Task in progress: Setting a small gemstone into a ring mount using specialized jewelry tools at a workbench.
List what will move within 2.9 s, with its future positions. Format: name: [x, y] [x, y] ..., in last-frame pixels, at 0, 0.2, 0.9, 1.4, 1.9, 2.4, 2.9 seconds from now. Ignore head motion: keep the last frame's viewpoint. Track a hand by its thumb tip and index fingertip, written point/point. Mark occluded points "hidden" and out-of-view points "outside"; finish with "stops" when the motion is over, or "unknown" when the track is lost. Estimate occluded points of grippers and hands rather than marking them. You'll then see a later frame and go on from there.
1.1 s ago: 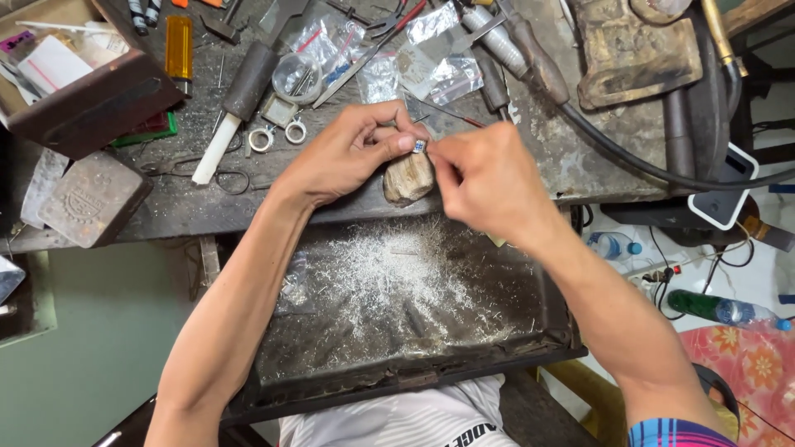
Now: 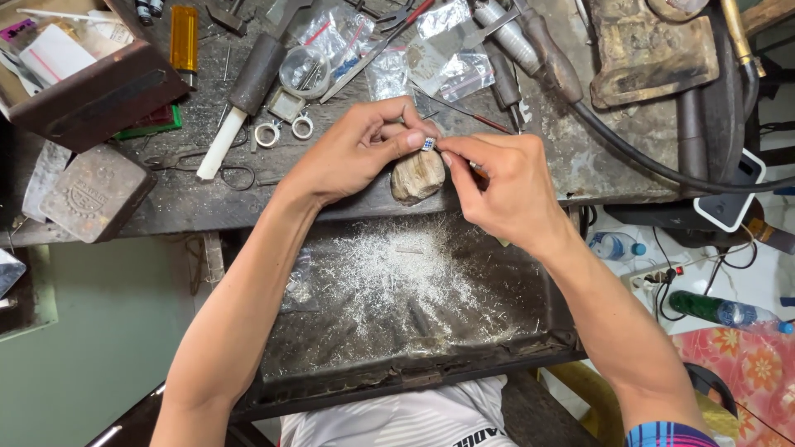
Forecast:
right hand: [451, 150]/[429, 154] [451, 149]/[430, 153] [450, 151]/[438, 158] [453, 150]/[451, 167] [450, 151]/[447, 166] [451, 150]/[435, 153] [456, 145]/[433, 146]

